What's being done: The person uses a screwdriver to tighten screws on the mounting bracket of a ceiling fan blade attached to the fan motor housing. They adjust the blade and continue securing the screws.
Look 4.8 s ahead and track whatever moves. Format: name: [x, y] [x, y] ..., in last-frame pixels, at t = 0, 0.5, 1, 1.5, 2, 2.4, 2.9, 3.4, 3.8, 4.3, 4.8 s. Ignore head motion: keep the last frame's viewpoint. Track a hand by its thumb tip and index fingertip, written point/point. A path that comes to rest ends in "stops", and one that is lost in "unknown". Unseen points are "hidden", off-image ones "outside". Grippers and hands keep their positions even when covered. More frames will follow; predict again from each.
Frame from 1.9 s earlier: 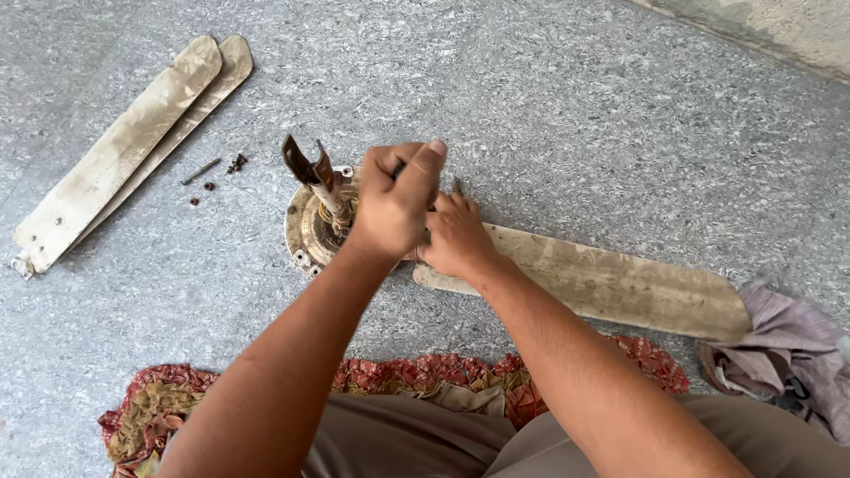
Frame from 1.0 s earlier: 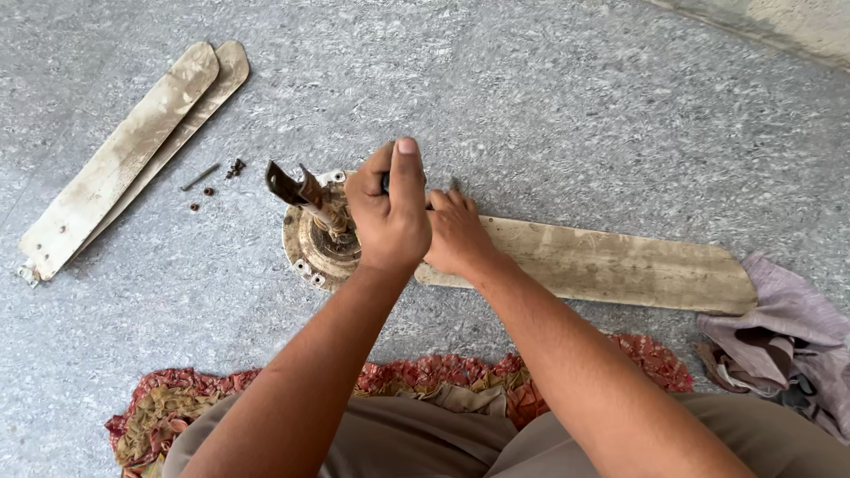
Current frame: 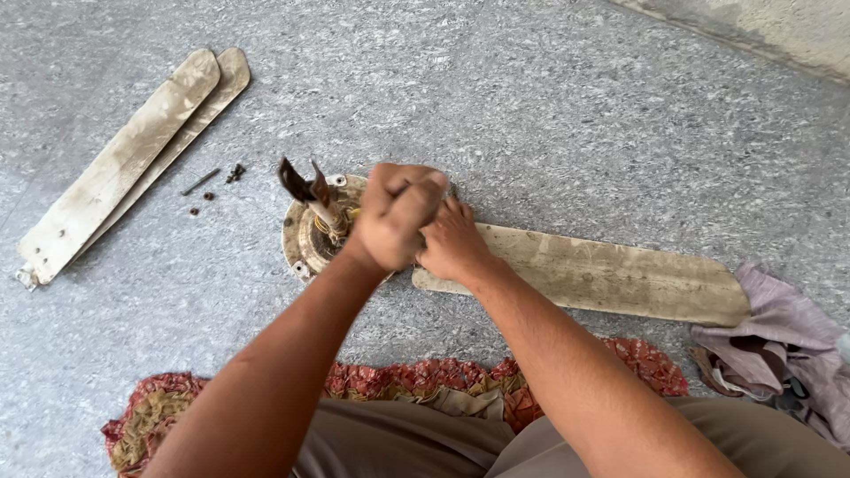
green-handled screwdriver: [402, 194] [396, 171] [373, 176] hidden hidden hidden hidden [414, 197] [412, 189] [409, 180] hidden
left hand: [443, 176]/[419, 212] [424, 144]/[416, 189] [388, 135]/[395, 183] [369, 135]/[387, 177] [378, 139]/[390, 182] [383, 145]/[394, 186] [403, 158]/[403, 202] [423, 141]/[423, 181] [400, 131]/[394, 183] [430, 149]/[424, 198] [444, 153]/[425, 194]
right hand: [411, 249]/[408, 198] [413, 252]/[419, 220] [418, 253]/[420, 228] [404, 263]/[415, 228] [403, 263]/[416, 231] [408, 290]/[413, 226] [409, 283]/[416, 229] [408, 272]/[414, 231] [407, 272]/[415, 230] [410, 270]/[412, 209] [407, 272]/[408, 224]

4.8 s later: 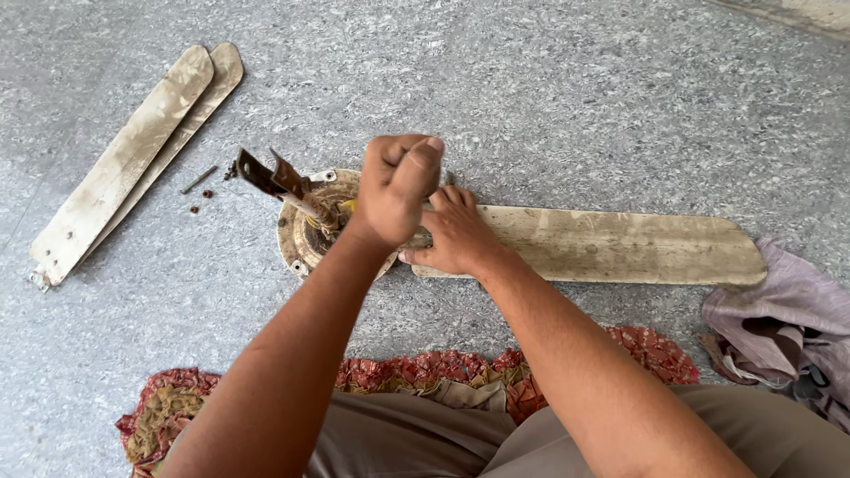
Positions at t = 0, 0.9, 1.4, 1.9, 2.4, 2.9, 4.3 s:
green-handled screwdriver: hidden hidden hidden [381, 175] [407, 195] [437, 212] [376, 179]
left hand: [429, 140]/[413, 184] [393, 122]/[387, 184] [412, 132]/[393, 183] [399, 135]/[402, 186] [432, 161]/[419, 213] [472, 196]/[460, 231] [410, 157]/[393, 208]
right hand: [407, 263]/[406, 214] [407, 265]/[413, 225] [405, 265]/[409, 224] [409, 263]/[411, 221] [400, 247]/[401, 208] [398, 256]/[402, 201] [404, 271]/[404, 232]

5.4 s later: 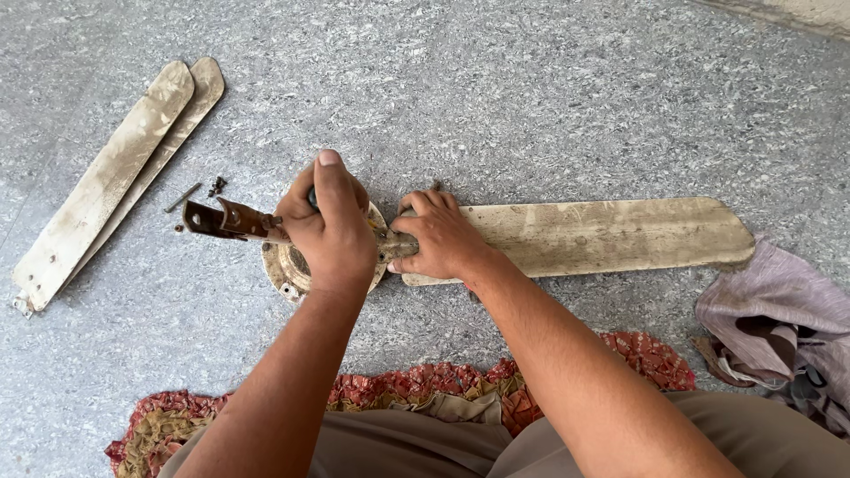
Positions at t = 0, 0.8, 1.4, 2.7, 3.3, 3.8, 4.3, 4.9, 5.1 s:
green-handled screwdriver: [313, 197] [335, 198] [363, 205] [365, 187] [340, 190] [342, 192] [346, 191] hidden hidden
left hand: [324, 153]/[346, 204] [351, 158]/[360, 211] [404, 186]/[383, 229] [401, 170]/[391, 212] [370, 168]/[365, 211] [370, 169]/[364, 212] [374, 166]/[374, 210] [369, 162]/[384, 185] [371, 156]/[399, 172]

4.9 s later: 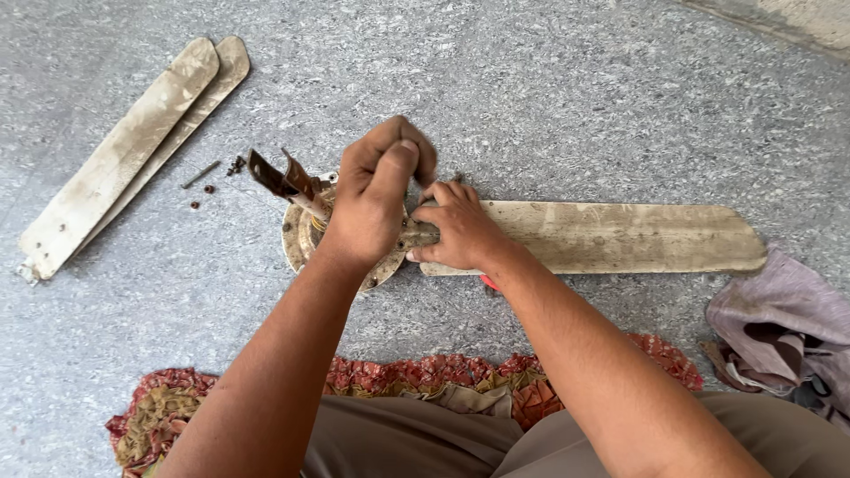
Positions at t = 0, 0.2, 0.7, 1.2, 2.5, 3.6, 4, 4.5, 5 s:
green-handled screwdriver: hidden hidden hidden [418, 208] hidden hidden [404, 180] [398, 182] [391, 183]
left hand: [403, 148]/[416, 172] [404, 141]/[432, 159] [389, 136]/[406, 163] [427, 157]/[427, 198] [404, 148]/[401, 193] [398, 141]/[410, 184] [400, 133]/[391, 181] [388, 135]/[391, 181] [389, 145]/[381, 188]
right hand: [412, 264]/[417, 225] [412, 264]/[418, 223] [415, 264]/[418, 222] [411, 262]/[406, 211] [410, 265]/[406, 219] [409, 258]/[411, 190] [410, 267]/[414, 230] stops

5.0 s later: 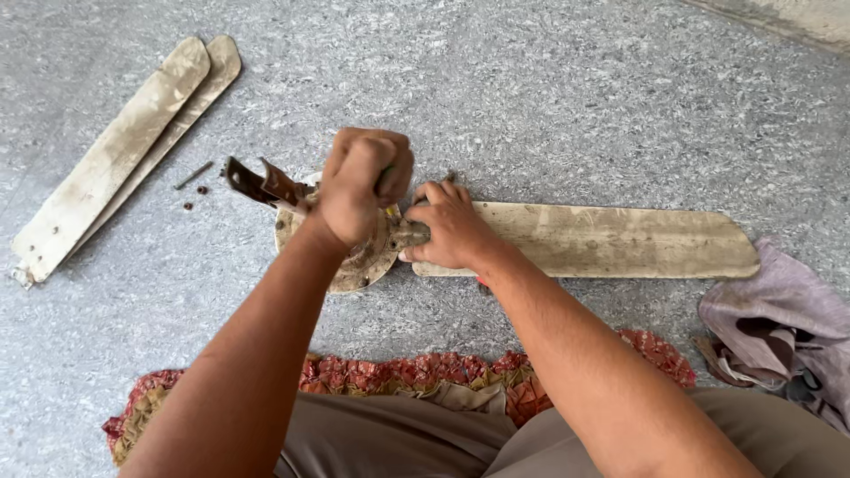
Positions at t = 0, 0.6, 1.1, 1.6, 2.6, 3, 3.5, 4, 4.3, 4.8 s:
green-handled screwdriver: [385, 179] hidden hidden hidden [376, 184] [368, 182] [364, 167] [363, 169] [426, 192] [421, 181]
left hand: [383, 140]/[375, 184] [395, 145]/[415, 188] [408, 161]/[402, 207] [368, 117]/[387, 156] [402, 163]/[396, 203] [396, 162]/[389, 202] [390, 155]/[380, 192] [389, 142]/[391, 187] [456, 171]/[439, 211] [452, 172]/[449, 202]
right hand: [408, 265]/[412, 225] [410, 258]/[395, 204] [408, 256]/[408, 202] [405, 262]/[410, 221] [406, 263]/[410, 224] [404, 264]/[409, 226] [404, 262]/[410, 225] [407, 264]/[410, 226] [405, 225]/[415, 221] [398, 228]/[400, 210]

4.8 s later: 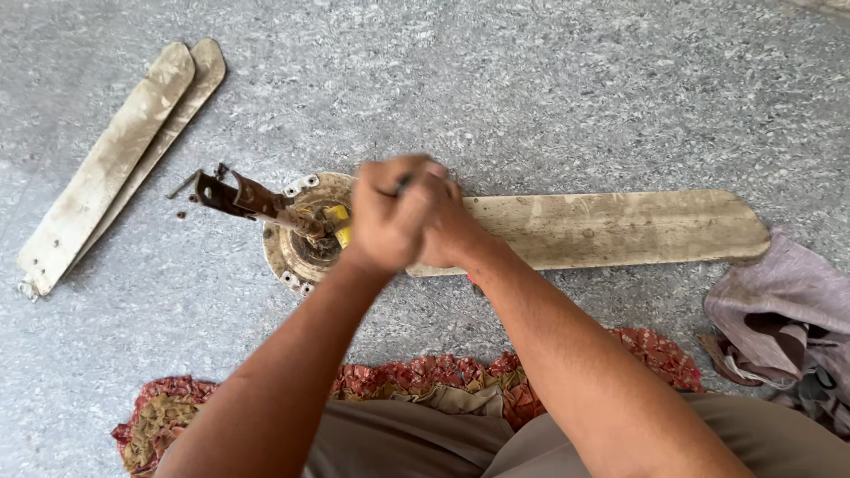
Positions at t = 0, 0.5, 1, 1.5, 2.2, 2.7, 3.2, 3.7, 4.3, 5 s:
green-handled screwdriver: [402, 183] [310, 177] [315, 173] [359, 203] hidden hidden [370, 210] hidden hidden [474, 118]
left hand: [432, 173]/[434, 203] [326, 143]/[345, 189] [335, 145]/[349, 187] [359, 165]/[383, 197] [356, 153]/[372, 187] [345, 153]/[369, 180] [355, 163]/[354, 197] [361, 150]/[384, 177] [364, 167]/[378, 198] [335, 232]/[338, 231]
right hand: [392, 228]/[393, 210] [398, 266]/[400, 224] [399, 267]/[402, 224] [401, 268]/[408, 229] [402, 268]/[407, 231] [402, 266]/[407, 228] [403, 265]/[409, 224] [404, 263]/[410, 229] [408, 262]/[404, 198] [423, 157]/[428, 168]

